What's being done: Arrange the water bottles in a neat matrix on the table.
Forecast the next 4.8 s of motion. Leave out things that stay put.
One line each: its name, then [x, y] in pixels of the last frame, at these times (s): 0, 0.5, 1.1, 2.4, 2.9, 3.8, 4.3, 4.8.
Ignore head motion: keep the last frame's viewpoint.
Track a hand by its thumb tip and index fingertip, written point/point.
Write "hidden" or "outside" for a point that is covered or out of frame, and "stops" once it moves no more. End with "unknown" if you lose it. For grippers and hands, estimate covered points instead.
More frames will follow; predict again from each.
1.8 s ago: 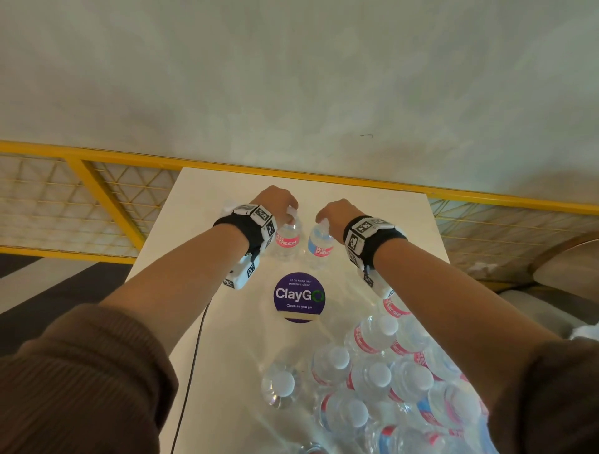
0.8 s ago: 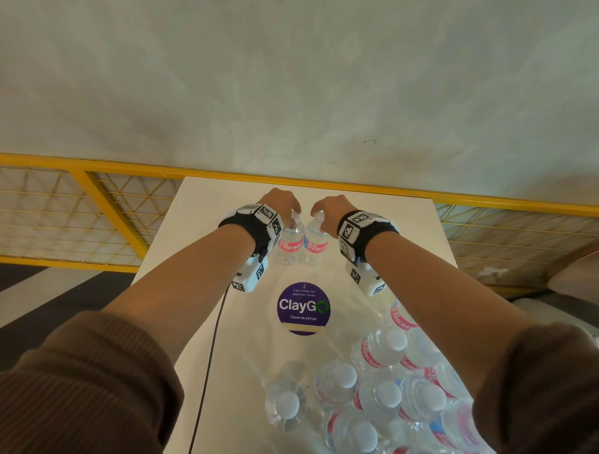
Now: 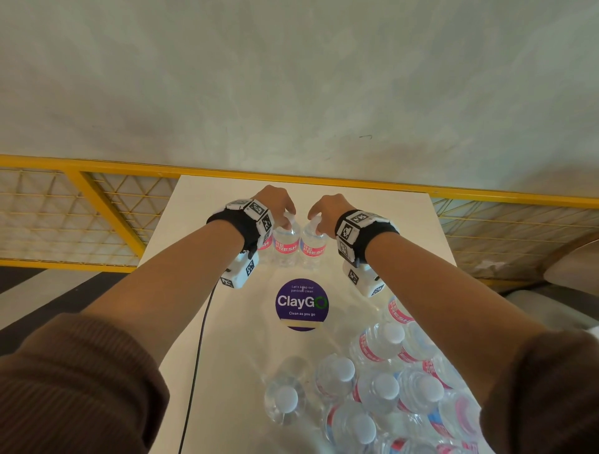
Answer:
small water bottle with pink and blue label: [380, 342] [380, 342] [380, 342] [348, 253] [344, 251] [342, 246] [344, 246] [344, 241]
small water bottle with pink and blue label: [400, 311] [400, 311] [400, 311] [381, 255] [373, 253] [368, 247] stops
small water bottle with pink and blue label: hidden hidden [462, 319] [462, 319] [462, 319] [462, 319] [462, 319] [473, 324]
left hand: [292, 222]/[292, 206] [292, 221]/[293, 207] [358, 248]/[358, 231] [355, 242]/[344, 239] [353, 237]/[345, 228] [349, 231]/[344, 225] [358, 236]/[351, 212] [432, 342]/[439, 316]
right hand: [318, 227]/[311, 214] [320, 221]/[311, 211] [363, 245]/[355, 228] [388, 244]/[376, 233] [381, 242]/[376, 227] [372, 234]/[373, 222] [375, 242]/[376, 217] [479, 310]/[476, 291]

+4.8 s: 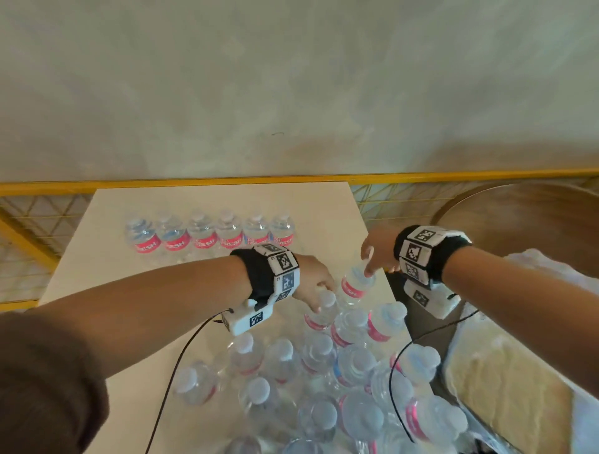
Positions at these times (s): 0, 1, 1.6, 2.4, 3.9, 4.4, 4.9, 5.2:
small water bottle with pink and blue label: [321, 311] [207, 272] [128, 270] [128, 262] [133, 258] stops
small water bottle with pink and blue label: [356, 283] [267, 259] [165, 270] [161, 263] [165, 254] stops
small water bottle with pink and blue label: [195, 384] [195, 384] [195, 384] [195, 384] [195, 384] [190, 328] [190, 265] [193, 259]
small water bottle with pink and blue label: [245, 354] [245, 354] [245, 354] [245, 354] [245, 354] [232, 321] [223, 266] [222, 261]
left hand: [325, 305]/[336, 283] [199, 258]/[191, 253] [119, 253]/[121, 254] [124, 257]/[124, 241] [181, 393]/[202, 350] [184, 314]/[165, 315] [189, 245]/[182, 246] [195, 246]/[192, 237]
right hand: [364, 272]/[366, 257] [268, 245]/[267, 232] [165, 256]/[159, 244] [161, 258]/[157, 240] [224, 344]/[225, 322] [229, 308]/[221, 297] [219, 245]/[219, 245] [217, 240]/[220, 233]

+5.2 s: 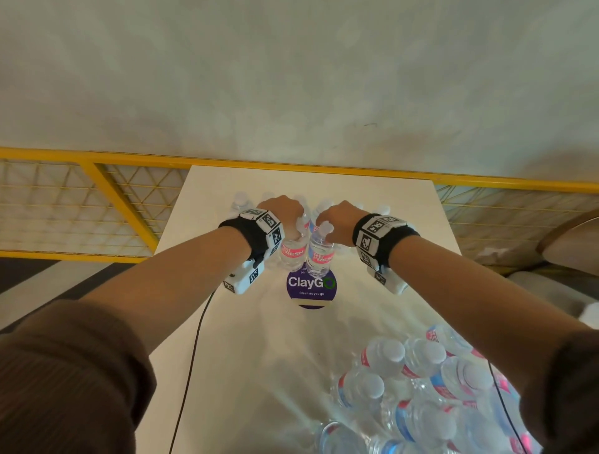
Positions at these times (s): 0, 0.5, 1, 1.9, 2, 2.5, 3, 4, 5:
small water bottle with pink and blue label: [384, 356] [384, 356] [384, 356] [384, 356] [384, 356] [374, 334] [353, 275] [348, 257] [348, 250]
small water bottle with pink and blue label: [423, 359] [423, 359] [423, 359] [423, 359] [423, 359] [409, 340] [380, 284] [376, 260] [374, 253]
left hand: [299, 233]/[294, 223] [299, 231]/[295, 223] [294, 229]/[290, 228] [378, 338]/[393, 309] [389, 357]/[406, 328] [387, 326]/[379, 308] [361, 262]/[354, 255] [349, 243]/[346, 240] [356, 240]/[347, 234]
right hand: [322, 230]/[321, 223] [322, 231]/[325, 222] [320, 231]/[319, 223] [399, 320]/[389, 303] [408, 345]/[404, 326] [426, 333]/[414, 318] [390, 275]/[378, 258] [384, 248]/[378, 231] [379, 242]/[382, 228]

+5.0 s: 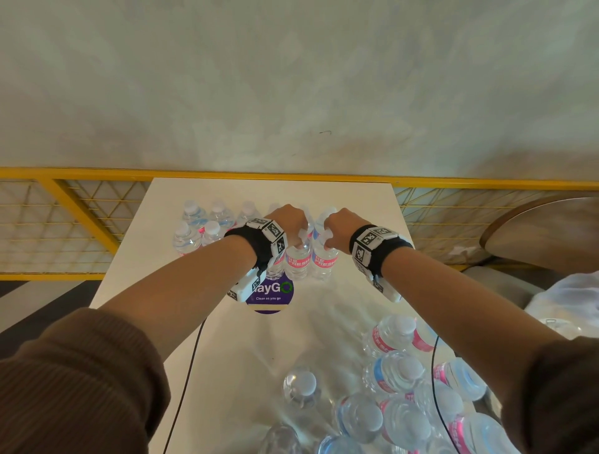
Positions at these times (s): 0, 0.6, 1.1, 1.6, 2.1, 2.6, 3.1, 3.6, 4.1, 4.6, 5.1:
small water bottle with pink and blue label: [393, 333] [393, 333] [388, 331] [278, 293] [170, 299] [171, 285] [171, 274] [168, 273] [160, 281] stops
small water bottle with pink and blue label: [426, 336] [426, 336] [430, 336] [337, 297] [209, 312] [203, 293] [204, 275] [198, 273] [203, 274] [203, 274] hidden
small water bottle with pink and blue label: [281, 441] [281, 441] [281, 441] [281, 441] [281, 441] [281, 441] [281, 441] [281, 441] [281, 441] [278, 435] [240, 301]
small water bottle with pink and blue label: [301, 387] [301, 387] [301, 387] [301, 387] [301, 387] [301, 387] [301, 387] [301, 387] [301, 387] [300, 380] [278, 302]
left hand: [303, 243]/[295, 237] [369, 283]/[377, 254] [404, 329]/[399, 320] [277, 278]/[273, 267] [163, 292]/[163, 279] [161, 280]/[176, 260] [164, 265]/[175, 252] [164, 267]/[169, 247] [265, 449]/[282, 422] [278, 443]/[295, 414] [237, 291]/[236, 281]
right hand: [324, 243]/[328, 230] [379, 287]/[373, 275] [430, 332]/[445, 314] [343, 289]/[335, 271] [214, 295]/[200, 286] [205, 276]/[193, 261] [204, 258]/[194, 247] [201, 268]/[190, 242] [284, 394]/[292, 373] [299, 383]/[292, 358] [276, 286]/[271, 274]

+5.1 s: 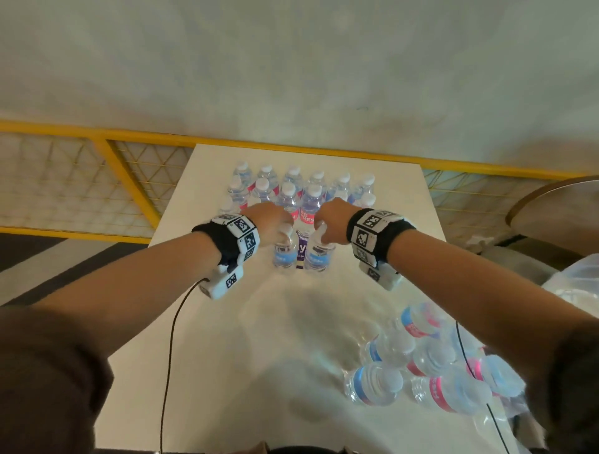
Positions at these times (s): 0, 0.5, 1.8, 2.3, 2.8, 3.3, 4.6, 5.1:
small water bottle with pink and blue label: [285, 248] [283, 235] [282, 233] [281, 233] [281, 233] [282, 232] [278, 215] [278, 215]
small water bottle with pink and blue label: [319, 251] [308, 241] [312, 238] [304, 234] [304, 233] [306, 231] [339, 236] [339, 236]
small water bottle with pink and blue label: [421, 320] [421, 320] [421, 320] [421, 320] [421, 320] [421, 320] [417, 315] [359, 260]
small water bottle with pink and blue label: hidden hidden hidden hidden hidden hidden [456, 336] [410, 270]
left hand: [288, 235]/[285, 229] [280, 216]/[295, 213] [283, 208]/[285, 210] [280, 213]/[284, 210] [280, 214]/[281, 215] [290, 219]/[291, 199] [438, 315]/[437, 300] [371, 252]/[370, 240]
right hand: [322, 234]/[316, 225] [317, 220]/[304, 215] [313, 223]/[314, 209] [309, 214]/[303, 212] [310, 216]/[302, 211] [310, 221]/[302, 201] [463, 329]/[453, 312] [416, 262]/[410, 248]

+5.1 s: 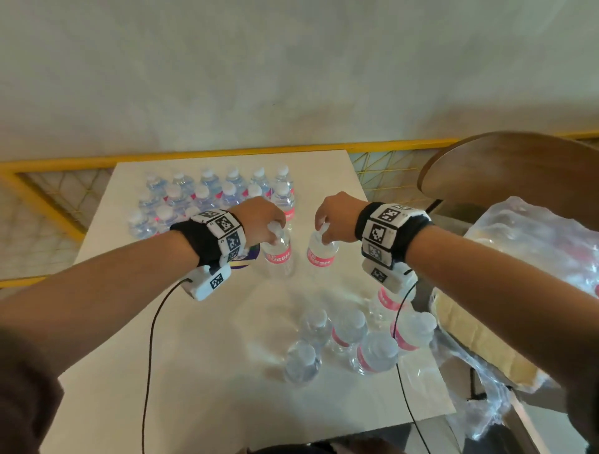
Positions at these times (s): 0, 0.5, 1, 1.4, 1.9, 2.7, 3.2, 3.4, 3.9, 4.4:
small water bottle with pink and blue label: [276, 248] [248, 239] [250, 238] [254, 232] [254, 229] [253, 229] [258, 219] stops
small water bottle with pink and blue label: [322, 248] [278, 239] [280, 236] [285, 234] [282, 230] [281, 227] [282, 217] stops
small water bottle with pink and blue label: [391, 297] [391, 297] [391, 297] [391, 297] [391, 297] [391, 297] [391, 297] [391, 297] [380, 289] [358, 283]
left hand: [279, 237]/[279, 226] [246, 223]/[251, 223] [250, 223]/[263, 216] [248, 216]/[262, 213] [254, 214]/[256, 215] [257, 219]/[255, 208] [377, 264]/[390, 244] [394, 287]/[420, 263] [390, 280]/[390, 270] [364, 271]/[366, 261]
right hand: [321, 239]/[317, 227] [275, 227]/[268, 218] [281, 227]/[271, 212] [289, 220]/[277, 210] [285, 217]/[276, 209] [285, 224]/[279, 202] [384, 235]/[378, 227] [411, 256]/[407, 254] [403, 305]/[421, 308] [404, 324]/[415, 311]

